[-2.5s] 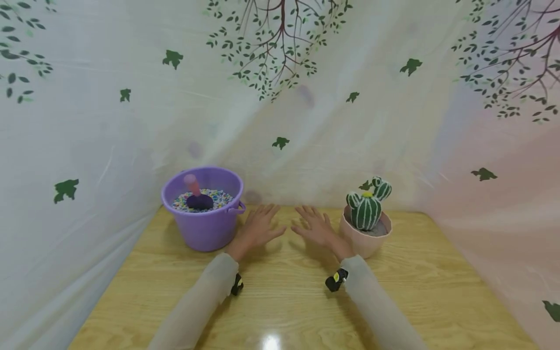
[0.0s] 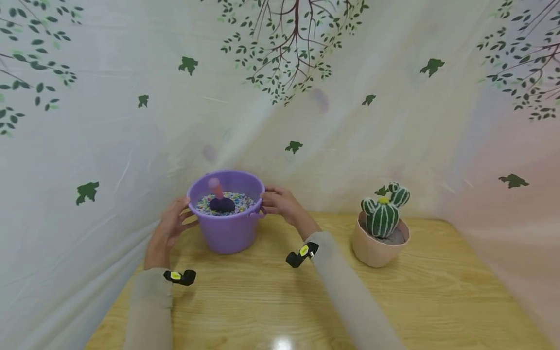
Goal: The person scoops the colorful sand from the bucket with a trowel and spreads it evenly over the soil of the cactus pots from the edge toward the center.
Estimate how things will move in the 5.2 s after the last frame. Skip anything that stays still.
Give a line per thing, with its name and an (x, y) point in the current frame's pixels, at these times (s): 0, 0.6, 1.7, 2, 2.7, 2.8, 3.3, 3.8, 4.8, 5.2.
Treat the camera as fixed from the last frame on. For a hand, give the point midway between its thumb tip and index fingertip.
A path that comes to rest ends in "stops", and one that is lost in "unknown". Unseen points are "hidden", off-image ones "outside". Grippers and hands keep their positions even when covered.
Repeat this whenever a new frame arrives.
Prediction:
purple bucket of colorful sand: (227, 213) (267, 213) (286, 214) stops
purple trowel with pink handle: (219, 196) (219, 196) (219, 196) (219, 196) (219, 196) (219, 196) (283, 197) (294, 190) (301, 193) (301, 192)
left hand: (193, 198) (235, 195) (256, 196) (255, 195) (254, 190) stops
right hand: (262, 192) (302, 196) (323, 197) (323, 197) (301, 180) (291, 183) (283, 187) (305, 171) (317, 185) (314, 185)

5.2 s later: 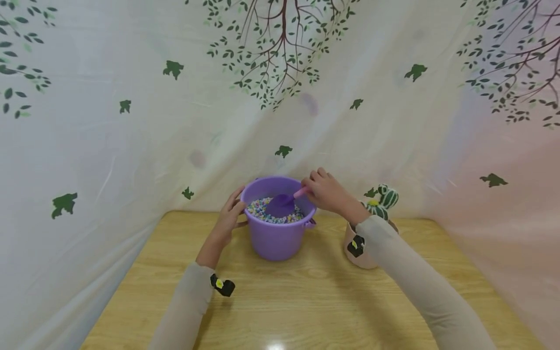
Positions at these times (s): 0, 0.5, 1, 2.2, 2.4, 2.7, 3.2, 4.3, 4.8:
right hand: (305, 190) (303, 190) (307, 185) (299, 191) (299, 192) (298, 193) (296, 198) stops

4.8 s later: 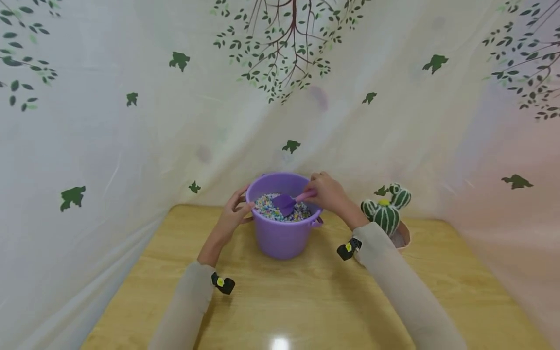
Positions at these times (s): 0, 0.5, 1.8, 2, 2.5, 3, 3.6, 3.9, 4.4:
purple trowel with pink handle: (295, 201) (295, 200) (294, 203) (294, 203) (294, 200) (297, 199) (298, 199) (301, 196) (321, 194)
right hand: (304, 198) (305, 197) (307, 198) (306, 199) (307, 197) (310, 196) (311, 196) (316, 194) (338, 191)

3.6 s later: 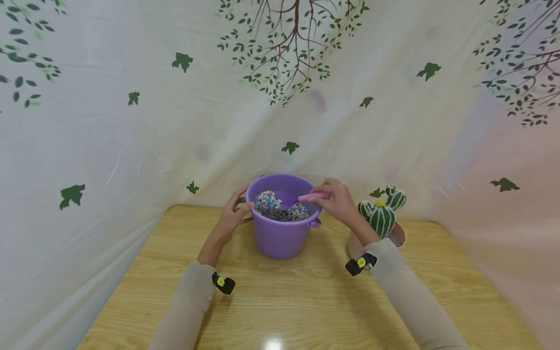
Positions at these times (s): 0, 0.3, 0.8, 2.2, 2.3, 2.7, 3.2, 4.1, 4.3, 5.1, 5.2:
purple trowel with pink handle: (297, 199) (300, 197) (320, 195) (394, 207) (400, 209) (411, 219) (414, 229) (412, 239) stops
left hand: (252, 194) (252, 194) (251, 193) (313, 185) (327, 191) (353, 213) (357, 222) stops
right hand: (310, 197) (315, 195) (337, 192) (412, 203) (417, 205) (430, 214) (431, 223) (429, 233) stops

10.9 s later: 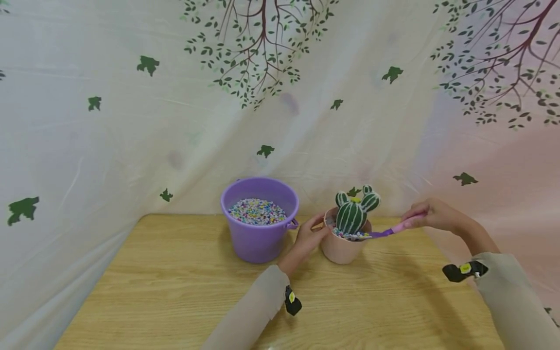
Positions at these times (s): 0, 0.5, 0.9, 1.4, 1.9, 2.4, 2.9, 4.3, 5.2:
purple trowel with pink handle: (388, 232) (389, 232) (388, 231) (387, 233) (390, 231) (396, 219) (369, 191) (277, 196) (273, 199)
left hand: (329, 221) (329, 220) (328, 220) (328, 220) (329, 220) (329, 218) (306, 190) (227, 200) (228, 201)
right hand: (403, 224) (404, 223) (404, 224) (402, 225) (405, 223) (413, 212) (387, 188) (283, 193) (280, 195)

